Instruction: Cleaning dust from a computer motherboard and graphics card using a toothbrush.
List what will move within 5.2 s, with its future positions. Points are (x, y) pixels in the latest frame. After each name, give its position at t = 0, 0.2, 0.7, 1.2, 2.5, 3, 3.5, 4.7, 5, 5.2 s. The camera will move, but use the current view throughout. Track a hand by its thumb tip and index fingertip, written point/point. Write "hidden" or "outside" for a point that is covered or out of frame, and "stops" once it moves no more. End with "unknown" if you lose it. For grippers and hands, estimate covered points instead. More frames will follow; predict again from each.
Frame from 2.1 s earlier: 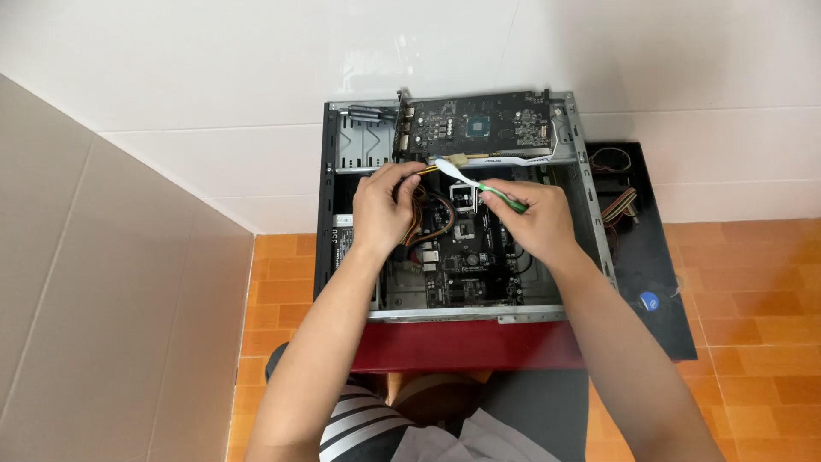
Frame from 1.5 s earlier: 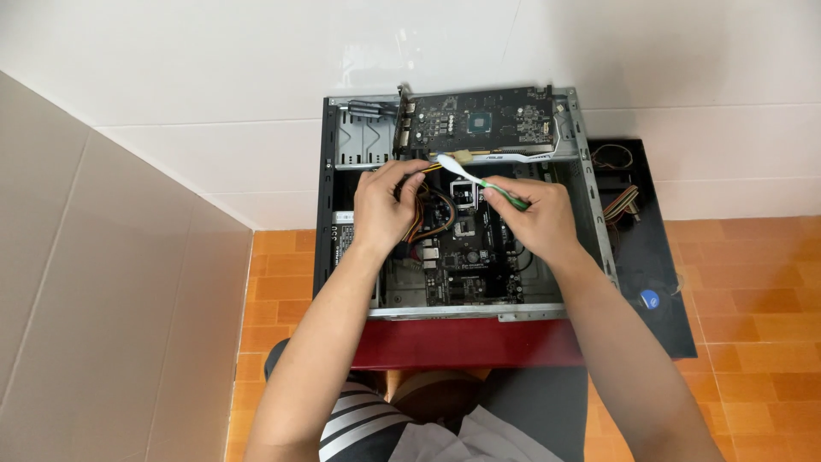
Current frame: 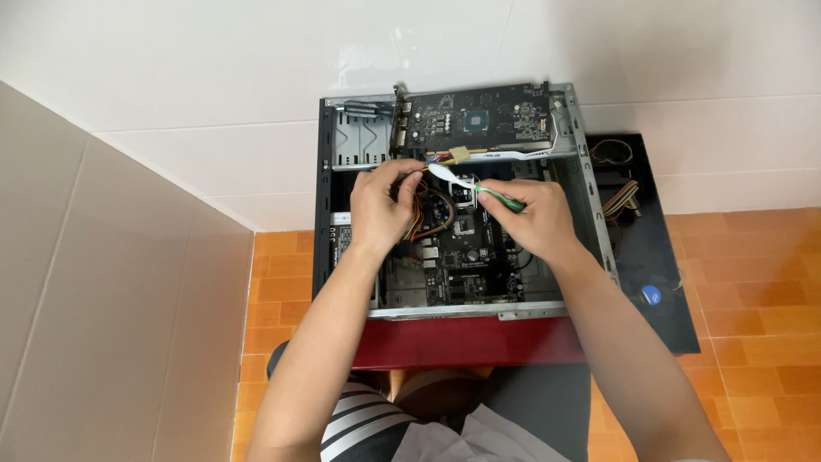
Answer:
green and white toothbrush: (476, 187) (483, 181) (472, 191) (482, 180) (480, 183) (473, 187) (494, 172) (493, 174) (503, 164) (507, 161)
yellow-wired power cable with small connector: (457, 155) (456, 155) (458, 155) (457, 154) (455, 150) (456, 151) (461, 160) (483, 192) (487, 188) (488, 185)
left hand: (418, 172)/(424, 166) (420, 173)/(424, 167) (419, 173)/(423, 168) (419, 171)/(423, 167) (419, 169)/(421, 163) (418, 170)/(420, 165) (420, 173)/(426, 167) (441, 208)/(442, 202) (441, 247)/(440, 240) (432, 268)/(440, 242)
right hand: (486, 196)/(476, 184) (491, 192)/(482, 180) (482, 200)/(469, 189) (491, 192)/(480, 181) (489, 196)/(481, 184) (485, 199)/(471, 187) (497, 184)/(491, 182) (492, 192)/(489, 196) (500, 179)/(497, 188) (503, 174)/(498, 178)

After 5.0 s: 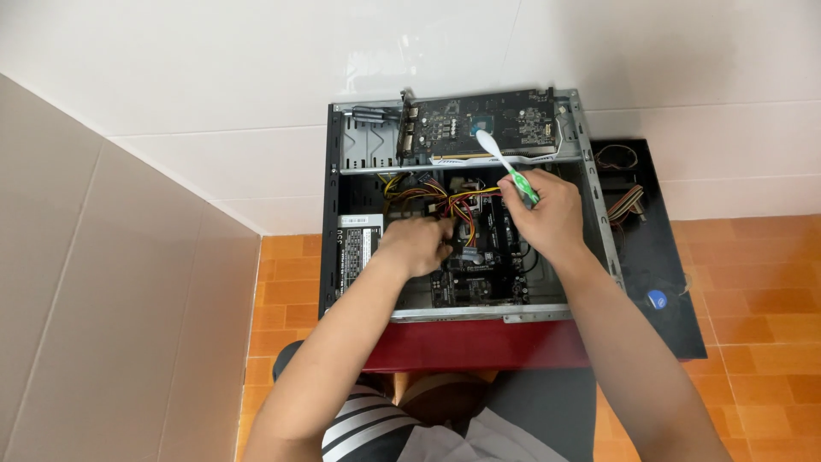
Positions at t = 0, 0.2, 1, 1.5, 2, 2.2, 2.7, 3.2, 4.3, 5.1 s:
green and white toothbrush: (508, 168) (512, 165) (517, 166) (499, 186) (498, 201) (499, 199) (510, 189) (496, 202) (490, 210) (494, 204)
yellow-wired power cable with small connector: (493, 190) (493, 187) (504, 207) (494, 226) (488, 238) (490, 233) (503, 209) stops
wide 24-pin power connector with cable: hidden hidden hidden (459, 248) (459, 222) (451, 202) (444, 191) stops
left hand: (447, 250)/(446, 243) (437, 271)/(445, 246) (427, 269)/(439, 233) (460, 240)/(470, 244) (450, 227)/(465, 214) (449, 207)/(452, 195) (446, 198)/(440, 187) (450, 201)/(446, 191) stops
right hand: (506, 183)/(502, 192) (508, 178)/(504, 182) (513, 177)/(509, 179) (512, 190)/(506, 191) (505, 216)/(503, 215) (506, 217)/(507, 221) (511, 206)/(532, 230) (503, 205)/(528, 240) stops

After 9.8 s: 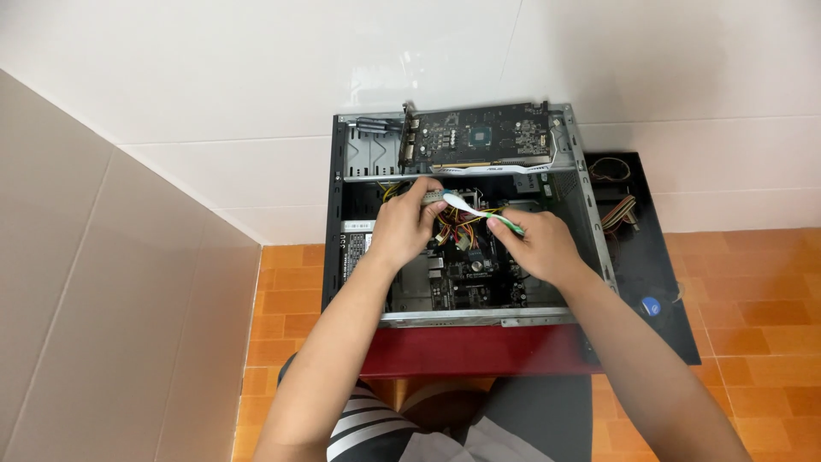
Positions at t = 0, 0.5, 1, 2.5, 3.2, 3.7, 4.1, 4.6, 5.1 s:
left hand: (442, 204)/(442, 194) (449, 205)/(445, 199) (455, 214)/(440, 195) (447, 204)/(444, 193) stops

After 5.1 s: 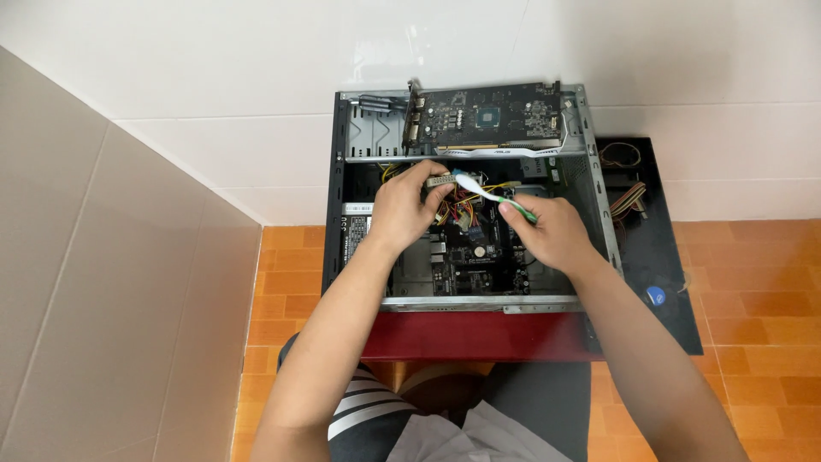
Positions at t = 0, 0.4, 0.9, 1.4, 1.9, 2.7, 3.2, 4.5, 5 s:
green and white toothbrush: (496, 198) (498, 193) (497, 194) (496, 197) (492, 198) (494, 197) (497, 193) (475, 160) (483, 155)
wide 24-pin power connector with cable: (441, 181) (443, 179) (442, 181) (442, 179) (441, 179) (441, 180) (443, 179) (449, 190) (458, 190)
left hand: (449, 182)/(447, 174) (448, 181)/(446, 173) (448, 182)/(446, 174) (450, 181)/(447, 173) (450, 181)/(447, 171) (450, 181)/(449, 171) (446, 178)/(449, 171) (451, 194)/(458, 184) (457, 208)/(467, 177)
right hand: (502, 205)/(529, 234) (505, 199)/(532, 231) (503, 202)/(528, 232) (503, 202)/(529, 233) (501, 203)/(527, 235) (502, 201)/(527, 233) (505, 198)/(528, 232) (473, 185)/(474, 215) (473, 188)/(476, 207)

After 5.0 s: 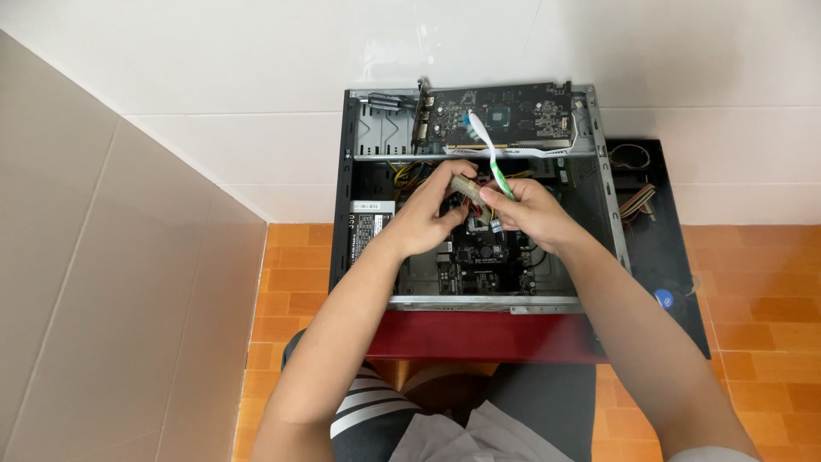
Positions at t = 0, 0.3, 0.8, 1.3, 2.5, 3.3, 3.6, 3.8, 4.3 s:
green and white toothbrush: (493, 154) (484, 173) (483, 176) (478, 188) (484, 178) stops
wide 24-pin power connector with cable: (467, 189) (462, 199) (458, 197) (434, 172) (438, 168) (431, 160) stops
left hand: (466, 206)/(476, 176) (477, 201)/(477, 173) (468, 205)/(474, 174) (443, 180)/(444, 155) (438, 167)/(446, 149) (429, 169)/(437, 148) stops
right hand: (482, 187)/(484, 206) (479, 206)/(480, 210) (477, 203)/(475, 200) (484, 193)/(495, 219) (493, 187)/(499, 215) stops

